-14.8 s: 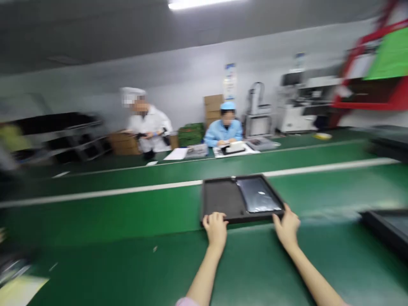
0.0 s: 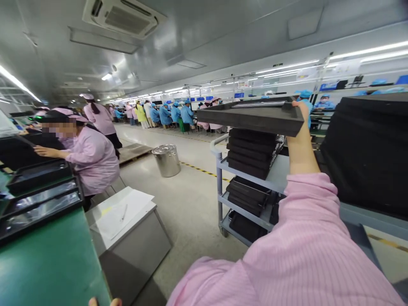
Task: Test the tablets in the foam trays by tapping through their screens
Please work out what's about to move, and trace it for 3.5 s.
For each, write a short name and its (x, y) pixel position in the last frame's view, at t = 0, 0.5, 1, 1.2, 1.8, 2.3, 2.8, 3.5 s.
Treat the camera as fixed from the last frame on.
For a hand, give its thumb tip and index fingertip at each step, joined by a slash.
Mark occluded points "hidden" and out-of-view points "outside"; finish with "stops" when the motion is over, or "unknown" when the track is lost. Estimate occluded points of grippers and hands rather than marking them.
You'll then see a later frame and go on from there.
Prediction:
black foam tray with one tablet: hidden (251, 125) (235, 132) hidden hidden hidden hidden hidden

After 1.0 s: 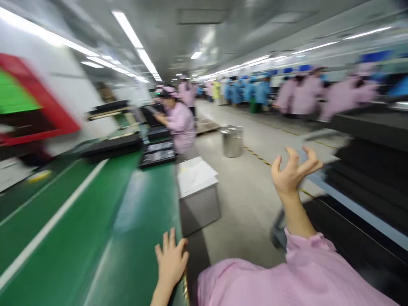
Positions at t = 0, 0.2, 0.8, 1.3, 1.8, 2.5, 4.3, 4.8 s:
left hand: (180, 256)/(184, 246) (182, 266)/(186, 252) unknown
right hand: (278, 156)/(284, 148) (202, 190)/(198, 188) unknown

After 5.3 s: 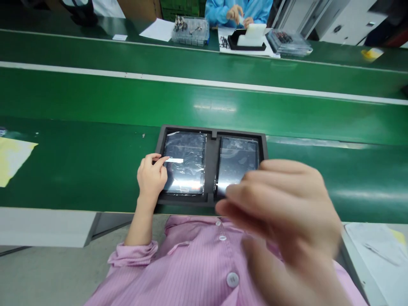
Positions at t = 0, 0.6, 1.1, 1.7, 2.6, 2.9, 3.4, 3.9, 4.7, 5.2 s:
left hand: (161, 166)/(168, 158) (177, 147)/(184, 146) (182, 142)/(187, 143) (190, 141)/(188, 144) (194, 137)/(196, 133) (193, 132)/(198, 130) (201, 132)/(200, 139) (191, 138)/(201, 139) (190, 141)/(200, 137) (200, 143)/(199, 138)
right hand: (236, 182)/(248, 202) (267, 137)/(271, 135) (257, 141)/(257, 136) (252, 141)/(250, 136) (251, 141)/(247, 139) (251, 141)/(246, 139) (252, 141)/(246, 140) (252, 141)/(246, 141) stops

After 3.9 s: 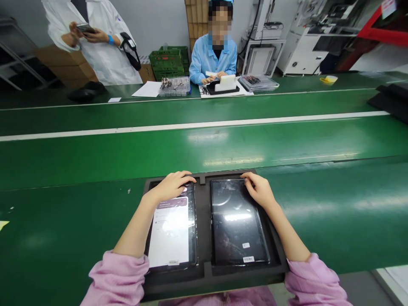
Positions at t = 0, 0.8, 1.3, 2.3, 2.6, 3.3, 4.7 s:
left hand: (182, 186)/(194, 183) (183, 189)/(193, 182) (193, 190)/(192, 184) (195, 192)/(193, 181) (195, 191)/(194, 179) (173, 194)/(179, 183) (155, 184)/(161, 191)

